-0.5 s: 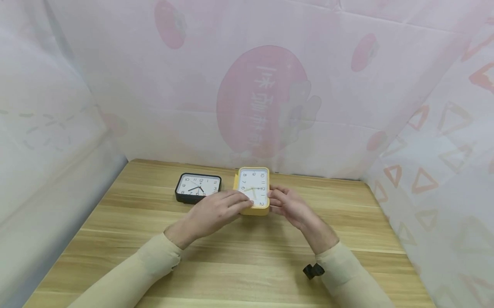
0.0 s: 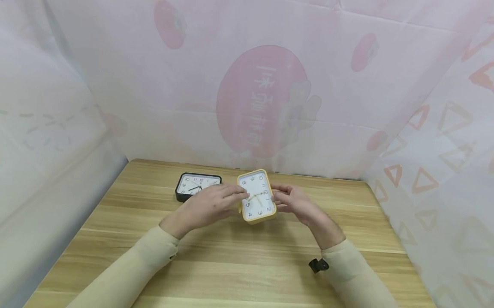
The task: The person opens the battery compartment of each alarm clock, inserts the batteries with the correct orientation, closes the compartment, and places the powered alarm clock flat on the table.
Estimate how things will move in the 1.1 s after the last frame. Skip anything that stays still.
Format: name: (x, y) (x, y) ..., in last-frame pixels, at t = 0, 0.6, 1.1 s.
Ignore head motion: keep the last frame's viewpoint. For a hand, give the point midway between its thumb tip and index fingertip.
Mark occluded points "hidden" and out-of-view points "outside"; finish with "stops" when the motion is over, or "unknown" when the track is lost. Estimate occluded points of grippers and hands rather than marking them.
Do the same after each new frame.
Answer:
yellow alarm clock: (255, 196) (253, 217) hidden
right hand: (265, 192) (259, 203) unknown

